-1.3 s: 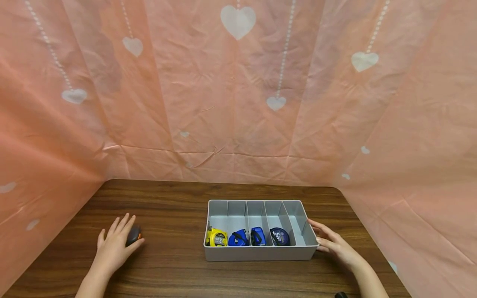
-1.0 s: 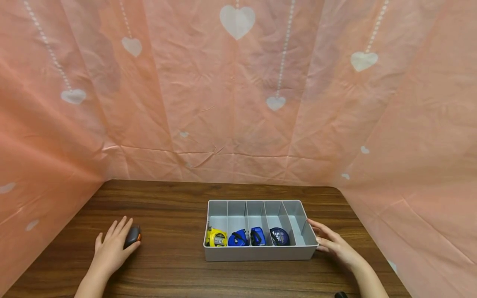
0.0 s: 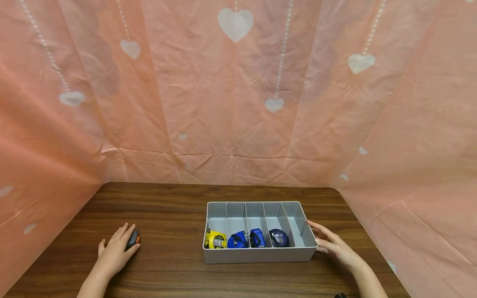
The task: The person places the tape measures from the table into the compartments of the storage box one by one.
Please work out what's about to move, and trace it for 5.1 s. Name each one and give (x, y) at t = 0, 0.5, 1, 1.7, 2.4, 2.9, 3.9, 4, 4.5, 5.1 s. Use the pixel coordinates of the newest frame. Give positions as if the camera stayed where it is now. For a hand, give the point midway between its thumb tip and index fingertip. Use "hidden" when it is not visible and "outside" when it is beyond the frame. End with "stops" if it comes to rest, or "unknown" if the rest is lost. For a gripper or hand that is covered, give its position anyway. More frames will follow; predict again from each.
gray and orange tape measure: (132, 239) (131, 239) (132, 240) (136, 238) (147, 233) (157, 230) (185, 224) (188, 223) (201, 223) (214, 224)
left hand: (144, 235) (143, 236) (143, 237) (148, 233) (159, 230) (168, 229) (197, 223) (199, 223) (213, 223) (225, 225)

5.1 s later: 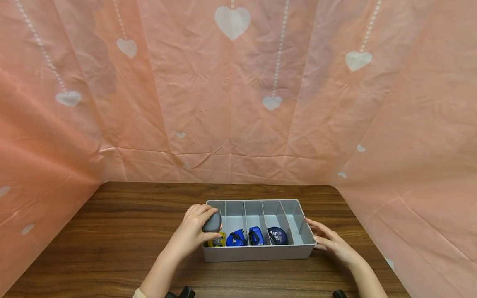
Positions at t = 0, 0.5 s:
left hand: (224, 223) (234, 225)

